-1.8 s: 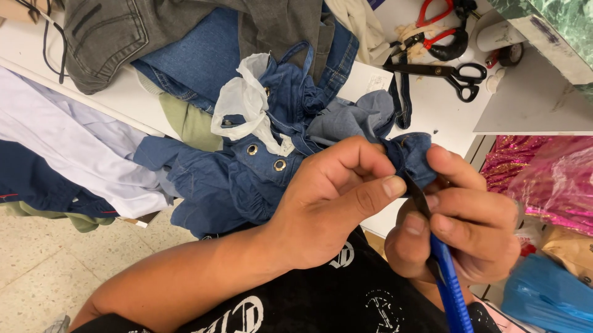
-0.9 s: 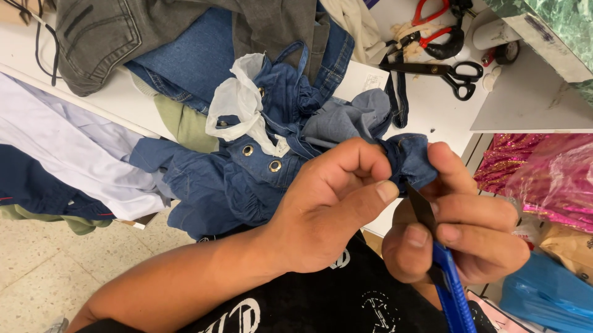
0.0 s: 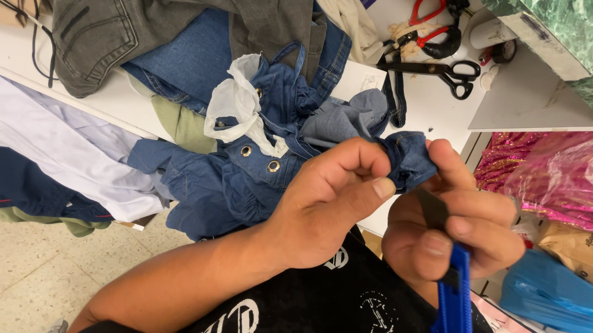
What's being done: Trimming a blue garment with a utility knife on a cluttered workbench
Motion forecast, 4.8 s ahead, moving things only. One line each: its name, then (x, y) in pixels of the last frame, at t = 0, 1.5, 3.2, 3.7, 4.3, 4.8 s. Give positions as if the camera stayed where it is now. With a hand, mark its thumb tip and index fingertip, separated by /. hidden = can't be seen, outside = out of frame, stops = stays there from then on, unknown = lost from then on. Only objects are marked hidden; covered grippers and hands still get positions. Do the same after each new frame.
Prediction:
blue utility knife: (453, 277) (409, 240) hidden (444, 260) (418, 248) (433, 258)
blue denim garment: (271, 157) (287, 130) (246, 122) (383, 118) (347, 109) (363, 107)
left hand: (387, 185)/(385, 185) (345, 180)/(335, 166) outside (364, 178)/(355, 179) (345, 217)/(328, 213) (370, 200)/(355, 217)
right hand: (450, 241)/(463, 226) (350, 181)/(381, 170) unknown

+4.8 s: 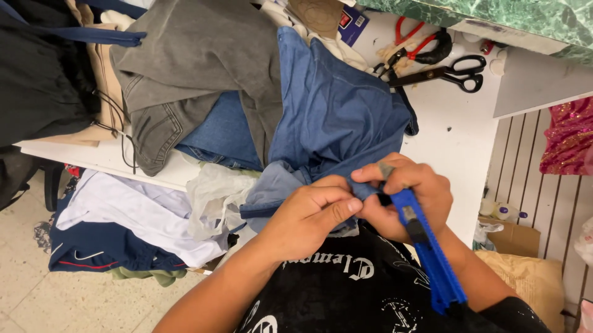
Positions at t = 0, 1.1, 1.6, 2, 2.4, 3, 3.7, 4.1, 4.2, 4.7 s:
blue utility knife: (426, 242) (452, 202) (465, 198) (455, 211) (443, 262) (436, 255) (424, 253) (426, 249) (426, 250) (436, 251)
blue denim garment: (334, 130) (325, 130) (327, 130) (328, 129) (327, 125) stops
left hand: (359, 202)/(354, 219) (338, 204)/(329, 219) (328, 191)/(314, 210) (338, 199)/(330, 218) (349, 176)/(357, 189) (357, 176)/(363, 191) (354, 191)/(350, 206) (351, 201)/(338, 215) (350, 202)/(337, 215) (351, 220)/(340, 233)
right hand: (362, 185)/(389, 189) (358, 185)/(391, 162) (369, 184)/(395, 167) (351, 201)/(375, 184) (401, 220)/(382, 198) (395, 211)/(413, 203) (385, 209)/(399, 207) (382, 205)/(404, 201) (380, 205)/(400, 204) (392, 218)/(413, 214)

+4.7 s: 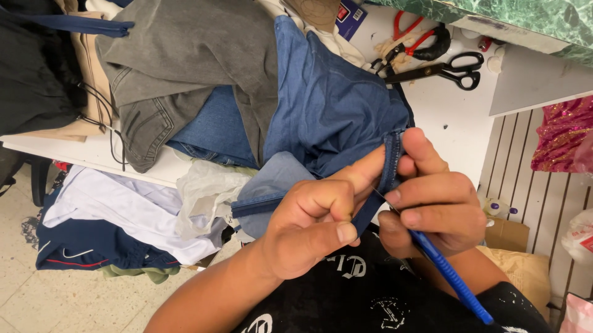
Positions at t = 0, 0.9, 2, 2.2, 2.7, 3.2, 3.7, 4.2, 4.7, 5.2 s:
blue utility knife: (437, 259) (463, 274) (477, 261) (417, 249) (446, 280) (390, 268) (429, 279) outside outside (554, 241)
blue denim garment: (326, 125) (330, 125) (337, 137) (334, 148) (330, 156) (323, 131) (334, 138) (395, 145) (425, 146) (414, 126)
left hand: (354, 230)/(340, 241) (347, 248)/(330, 250) (331, 253)/(315, 255) (315, 242)/(302, 248) (344, 219)/(339, 218) (321, 200)/(314, 213) (374, 225)/(358, 218) (469, 220)/(441, 218) (510, 212)/(493, 213) (466, 213)/(440, 222)
right hand: (393, 224)/(415, 220) (431, 242)/(445, 241) (432, 224)/(418, 172) (349, 207)/(383, 192) (358, 218)/(387, 215) (330, 208)/(352, 206) (382, 207)/(408, 213) (512, 221)/(532, 225) (513, 216)/(536, 207) (461, 198)/(492, 185)

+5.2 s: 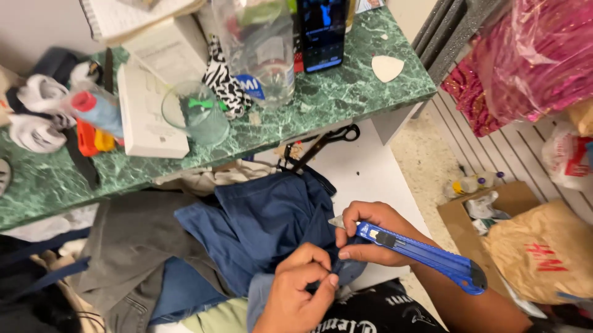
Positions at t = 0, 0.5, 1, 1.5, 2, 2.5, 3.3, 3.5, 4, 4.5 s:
blue utility knife: (412, 252) (359, 277) outside outside (339, 331) outside (342, 316) (357, 274) (365, 319) (368, 327)
blue denim garment: (273, 231) (238, 248) (219, 271) (223, 270) (219, 272) (218, 272) (218, 272) (228, 255) (237, 257) (248, 258)
left hand: (334, 273)/(327, 287) (271, 303)/(293, 304) (263, 297)/(284, 300) (266, 306)/(288, 303) (262, 322)/outside outside outside (256, 316)/(255, 329) (289, 326)/(287, 316) (277, 321)/(284, 298)
right hand: (341, 255)/(352, 234) (300, 265)/(309, 247) (294, 311)/(296, 299) (302, 302)/(314, 301) (306, 301)/(320, 294) (304, 317)/(317, 310) (319, 298)/(317, 271) (291, 278)/(302, 255) (308, 332)/(314, 308) (298, 330)/(311, 316)

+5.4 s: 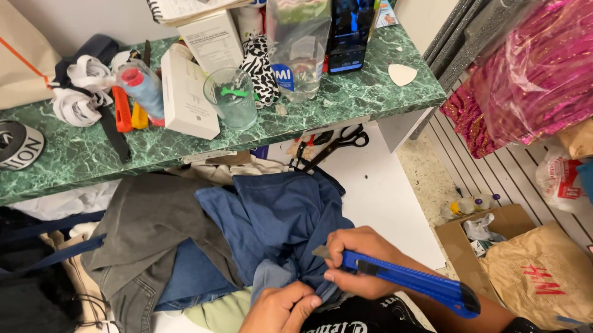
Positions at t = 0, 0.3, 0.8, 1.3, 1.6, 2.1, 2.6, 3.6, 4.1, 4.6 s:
blue utility knife: (400, 275) (401, 268) (370, 251) (381, 290) (368, 288) (370, 287) (367, 294) (376, 249) (407, 274) (415, 275)
blue denim garment: (283, 227) (282, 229) (267, 227) (262, 231) (260, 231) (263, 230) (262, 232) (262, 229) (274, 233) (277, 230)
left hand: (316, 298)/(310, 302) (310, 287)/(305, 296) (314, 282)/(326, 278) (305, 264)/(321, 266) (301, 265)/(319, 270) (302, 279)/(318, 285) (301, 295)/(317, 302) (307, 292)/(304, 301) (297, 313)/(289, 311) (312, 279)/(303, 290)
right hand: (322, 275)/(338, 265) (325, 269)/(342, 254) (309, 251)/(320, 230) (344, 266)/(347, 257) (333, 265)/(344, 255) (338, 270)/(347, 258) (335, 272)/(342, 266) (329, 244)/(340, 214) (349, 281)/(362, 264) (356, 272)/(367, 262)

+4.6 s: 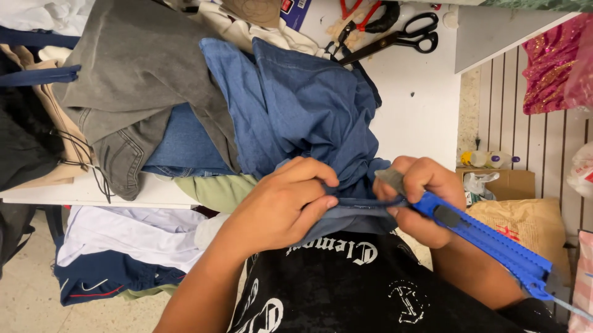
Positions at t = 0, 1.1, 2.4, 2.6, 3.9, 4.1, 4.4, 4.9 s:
blue utility knife: (471, 236) (503, 209) (432, 241) (436, 245) (442, 196) (427, 196) (416, 217) (386, 231)
left hand: (336, 201)/(320, 207) (331, 206)/(319, 218) (365, 186)/(383, 207) (370, 201)/(378, 230) (331, 201)/(309, 214) (312, 201)/(292, 218) (319, 200)/(312, 193) (308, 191)/(308, 187)
right hand: (390, 208)/(411, 202) (409, 161)/(451, 160) (394, 194)/(422, 192) (395, 199)/(412, 195) (347, 178)/(375, 167) (340, 171)/(369, 167) (338, 191)/(354, 182) (322, 196)/(343, 187)

